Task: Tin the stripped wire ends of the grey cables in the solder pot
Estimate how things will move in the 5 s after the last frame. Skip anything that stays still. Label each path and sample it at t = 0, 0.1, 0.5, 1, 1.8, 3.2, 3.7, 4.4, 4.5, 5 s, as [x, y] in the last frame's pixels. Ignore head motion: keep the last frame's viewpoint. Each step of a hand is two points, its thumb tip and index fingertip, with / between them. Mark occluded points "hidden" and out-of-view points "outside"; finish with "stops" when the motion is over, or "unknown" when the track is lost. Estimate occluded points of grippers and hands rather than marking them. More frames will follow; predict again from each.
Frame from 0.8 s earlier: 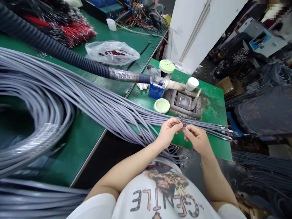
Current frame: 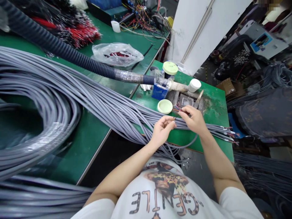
grey cable with stripped wire ends: [193, 140] [193, 136] [189, 134] [192, 133] [196, 130] [198, 129] [197, 129] [198, 138] [197, 141] [193, 129]
left hand: [176, 122]/[175, 121] [176, 126]/[177, 125] [177, 131]/[180, 130] [176, 131]/[180, 130] [176, 130]/[180, 130] [176, 130]/[179, 130] [176, 130]/[179, 130] [183, 121]/[184, 115] [185, 119]/[185, 113] [184, 119]/[185, 120]
right hand: [180, 112]/[182, 117] [178, 106]/[181, 111] [169, 102]/[171, 104] [177, 99]/[178, 102] [192, 101]/[193, 103] [193, 100]/[194, 102] [192, 101]/[193, 103] [190, 111]/[190, 116] [187, 114]/[188, 119] [189, 125]/[186, 122]

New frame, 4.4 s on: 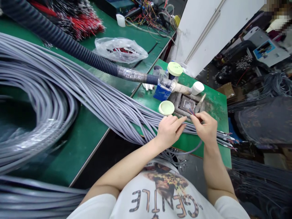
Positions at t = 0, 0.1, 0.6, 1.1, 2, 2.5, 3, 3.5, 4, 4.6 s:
grey cable with stripped wire ends: [200, 144] [199, 148] [195, 135] [198, 143] [193, 156] [216, 128] [205, 120] [203, 120] [224, 114] [217, 111]
left hand: [186, 126]/[187, 120] [188, 124]/[187, 118] [186, 124]/[187, 125] [185, 129]/[185, 137] [176, 128]/[181, 133] [167, 127]/[170, 126] [166, 126]/[169, 125] [166, 126]/[169, 125] [164, 125]/[166, 122] [164, 125]/[167, 123]
right hand: [193, 116]/[193, 121] [190, 119]/[190, 124] [192, 131]/[188, 127] [191, 136]/[187, 130] [185, 140]/[178, 135] [193, 99]/[188, 99] [179, 96]/[177, 97] [177, 96]/[175, 98] [205, 92]/[203, 94] [203, 94]/[201, 96]

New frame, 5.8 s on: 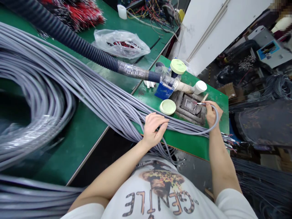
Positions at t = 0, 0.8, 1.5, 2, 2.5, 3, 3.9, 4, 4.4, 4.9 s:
grey cable with stripped wire ends: [216, 123] [217, 161] [197, 167] [196, 169] [195, 168] [199, 171] [187, 162] hidden hidden hidden
grey cable with stripped wire ends: hidden hidden hidden hidden hidden hidden [206, 142] [205, 144] [206, 146] [221, 157]
left hand: [166, 124]/[169, 123] [179, 132]/[183, 132] [187, 143]/[185, 151] [179, 134]/[177, 134] [179, 133]/[177, 134] [192, 144]/[188, 145] [202, 143]/[200, 142] [202, 145]/[201, 145] [201, 147]/[200, 145] [211, 146]/[208, 138]
right hand: [208, 104]/[205, 102] [201, 140]/[199, 135] [184, 150]/[180, 157] [180, 150]/[179, 156] [181, 149]/[179, 155] [187, 152]/[183, 158] [198, 159]/[192, 155] [204, 154]/[198, 151] [213, 152]/[208, 147] [243, 164]/[236, 157]

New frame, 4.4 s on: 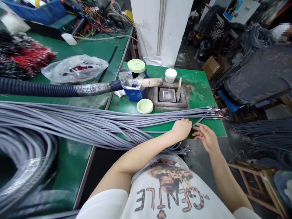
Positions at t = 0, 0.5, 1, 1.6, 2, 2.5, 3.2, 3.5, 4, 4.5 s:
grey cable with stripped wire ends: [194, 125] [206, 129] [192, 143] [189, 139] [186, 139] [194, 148] [185, 150] [182, 150] [184, 143] [183, 128]
left hand: [190, 128]/[189, 126] [196, 123]/[194, 117] [185, 126]/[185, 126] [180, 122]/[176, 121] [178, 119]/[175, 122] [180, 134]/[185, 132] [164, 121]/[165, 123] [159, 121]/[158, 123] [133, 116]/[133, 119] [140, 120]/[141, 121]
right hand: [200, 127]/[197, 125] [225, 126]/[218, 123] [190, 139]/[185, 138] [183, 130]/[177, 133] [180, 129]/[176, 135] [181, 125]/[178, 130] [167, 121]/[168, 125] [162, 120]/[163, 123] [156, 113]/[161, 117] [150, 101]/[155, 103]

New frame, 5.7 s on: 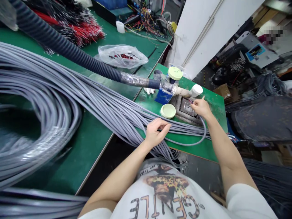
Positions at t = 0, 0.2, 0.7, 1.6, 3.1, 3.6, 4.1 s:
grey cable with stripped wire ends: [203, 136] [203, 137] [202, 136] [211, 146] [203, 136] [203, 136] [214, 155]
left hand: [169, 125]/[169, 127] [169, 126]/[168, 127] [170, 125]/[168, 127] [169, 126]/[168, 128] [170, 126]/[169, 128] [170, 126]/[169, 128] [193, 126]/[191, 121]
right hand: [193, 105]/[193, 107] [192, 106]/[193, 108] [193, 107]/[193, 108] [197, 114]/[200, 117] [194, 107]/[194, 109] [194, 107]/[194, 109] [201, 119]/[203, 125]

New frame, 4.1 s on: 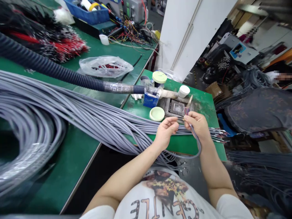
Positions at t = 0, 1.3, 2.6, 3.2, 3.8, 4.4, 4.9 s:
grey cable with stripped wire ends: [199, 150] [193, 158] [175, 151] [196, 123] [189, 118] [202, 114] [200, 110]
left hand: [178, 124]/[177, 120] [190, 143]/[192, 145] [165, 132]/[166, 132] [151, 126]/[153, 124] stops
right hand: [184, 117]/[188, 122] [186, 126]/[186, 131] [176, 138]/[172, 134] [179, 105]/[175, 105] [167, 102]/[166, 104] [186, 99]/[184, 99] [191, 99]/[189, 100]

